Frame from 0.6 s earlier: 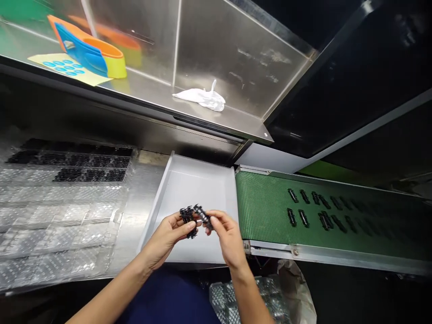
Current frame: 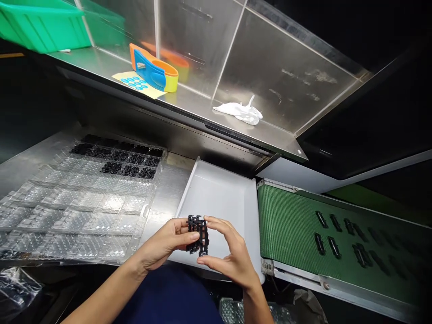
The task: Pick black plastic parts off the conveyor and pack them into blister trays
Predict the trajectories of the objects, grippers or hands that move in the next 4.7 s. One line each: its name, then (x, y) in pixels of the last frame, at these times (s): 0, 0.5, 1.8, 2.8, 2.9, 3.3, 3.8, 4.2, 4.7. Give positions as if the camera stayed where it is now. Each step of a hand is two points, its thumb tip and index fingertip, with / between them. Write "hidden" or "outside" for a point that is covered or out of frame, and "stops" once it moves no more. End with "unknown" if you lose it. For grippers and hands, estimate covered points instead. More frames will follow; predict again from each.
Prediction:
bunch of black plastic parts: (196, 234) (201, 237) (251, 246) (206, 236) (206, 234) (216, 232) (238, 234) (243, 238) (239, 244)
black plastic part: (319, 244) (319, 244) (313, 238) (211, 239) (210, 239) hidden hidden hidden hidden
left hand: (202, 234)/(206, 226) (205, 238)/(212, 233) (262, 249)/(259, 245) (215, 237)/(218, 233) (215, 236)/(218, 232) (227, 235)/(227, 229) (251, 242)/(248, 235) (255, 248)/(255, 240) (252, 251)/(250, 245)
right hand: (198, 262)/(205, 225) (205, 271)/(217, 220) (323, 241)/(321, 237) (207, 260)/(215, 216) (207, 260)/(214, 216) (214, 254)/(223, 211) (242, 256)/(253, 216) (237, 264)/(258, 221) (238, 262)/(246, 232)

